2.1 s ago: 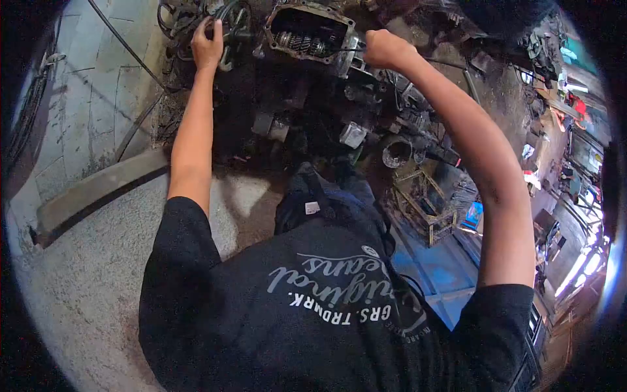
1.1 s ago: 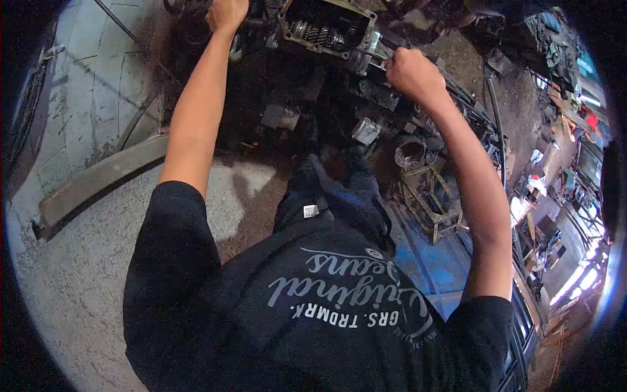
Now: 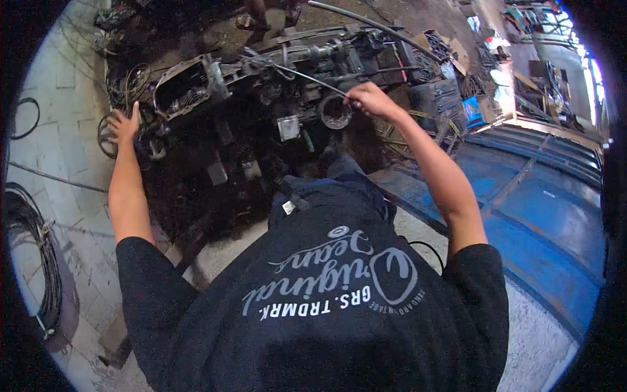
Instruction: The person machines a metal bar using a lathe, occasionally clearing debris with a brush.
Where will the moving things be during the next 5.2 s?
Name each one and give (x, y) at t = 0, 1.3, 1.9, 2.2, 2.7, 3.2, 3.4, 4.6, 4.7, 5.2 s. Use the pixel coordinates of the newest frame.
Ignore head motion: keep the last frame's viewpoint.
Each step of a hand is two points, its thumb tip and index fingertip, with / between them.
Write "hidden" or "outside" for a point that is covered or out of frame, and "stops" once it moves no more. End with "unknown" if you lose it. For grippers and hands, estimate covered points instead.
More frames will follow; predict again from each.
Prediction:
green-handled lever: (310, 142) (310, 142) (310, 142) (303, 137) (306, 129) (311, 129) (317, 128) (311, 130) stops
long thin metal rod: (306, 76) (385, 71) (358, 75) stops
left hand: (137, 103)/(113, 111) (380, 76)/(377, 57) (312, 142)/(296, 150) (307, 142)/(310, 148) (308, 128)/(309, 139) (313, 129)/(304, 131) (317, 131)/(308, 133) stops
right hand: (348, 96)/(346, 104) (401, 75)/(403, 73) (374, 14)/(373, 5) (366, 12)/(368, 10) (363, 12)/(363, 8) (380, 24)/(373, 16) (382, 28)/(376, 19) (378, 18)/(374, 19) stops

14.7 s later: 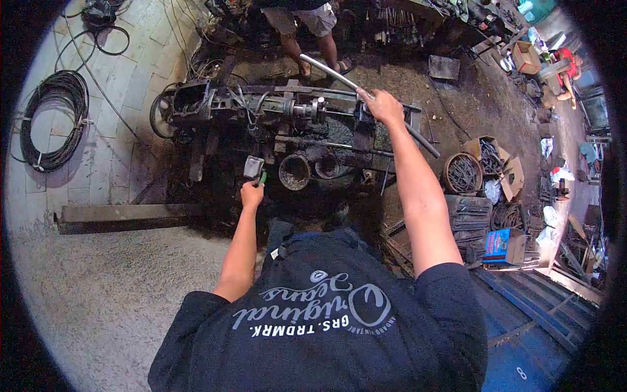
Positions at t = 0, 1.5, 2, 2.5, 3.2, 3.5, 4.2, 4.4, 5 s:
right hand: (359, 91)/(374, 95) (370, 86)/(379, 99) (371, 87)/(379, 99) (373, 87)/(379, 98) stops

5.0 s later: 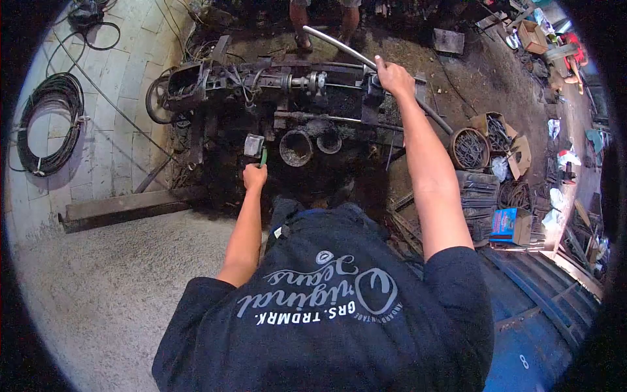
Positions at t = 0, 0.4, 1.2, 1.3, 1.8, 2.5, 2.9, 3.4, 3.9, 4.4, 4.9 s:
long steel handle bar: (387, 74) (387, 74) (389, 75) (390, 76) (392, 73) (395, 75) (394, 74) (386, 68) (389, 70) (381, 76) (376, 81)
left hand: (264, 165)/(259, 165) (265, 165)/(259, 165) (265, 165)/(260, 166) (265, 165)/(260, 166) (264, 167)/(259, 168) (274, 171)/(269, 172) (274, 176)/(265, 177) (263, 120)/(254, 122) (334, 38)/(342, 26) (318, 89)/(311, 86) (273, 84)/(256, 75)
right hand: (378, 57)/(385, 69) (379, 58)/(386, 69) (381, 58)/(388, 71) (381, 58)/(388, 71) (397, 64)/(403, 74) (400, 68)/(408, 80) (401, 68)/(408, 78) (420, 112)/(428, 114) (430, 117)/(435, 116) (434, 74)/(437, 76) (437, 65)/(451, 60)

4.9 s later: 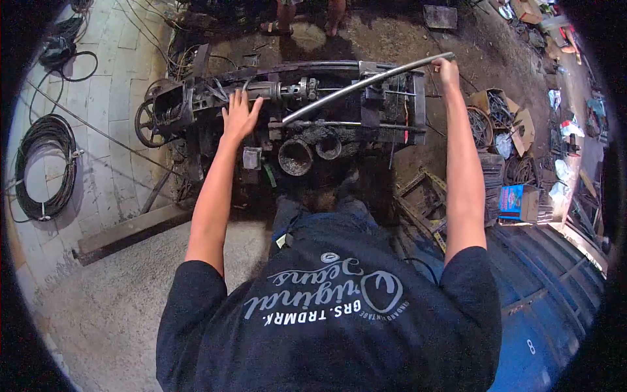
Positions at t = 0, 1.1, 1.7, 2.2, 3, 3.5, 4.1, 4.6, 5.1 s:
long steel handle bar: (370, 80) (387, 84) (383, 90) (387, 94) stops
short dark metal rod: (397, 92) hidden hidden (398, 91) (399, 92) (401, 95) (424, 121) (433, 154) (446, 150)
left hand: (261, 100)/(242, 90) (256, 100)/(242, 87) (255, 108)/(240, 94) (253, 125)/(237, 110) unknown
right hand: (435, 57)/(450, 50) (395, 64)/(408, 61) (374, 88)/(390, 69) (395, 100)/(395, 90) (391, 97)/(386, 91) (389, 96)/(385, 93) (437, 138)/(438, 133) (435, 161)/(438, 160) (445, 160)/(445, 160)

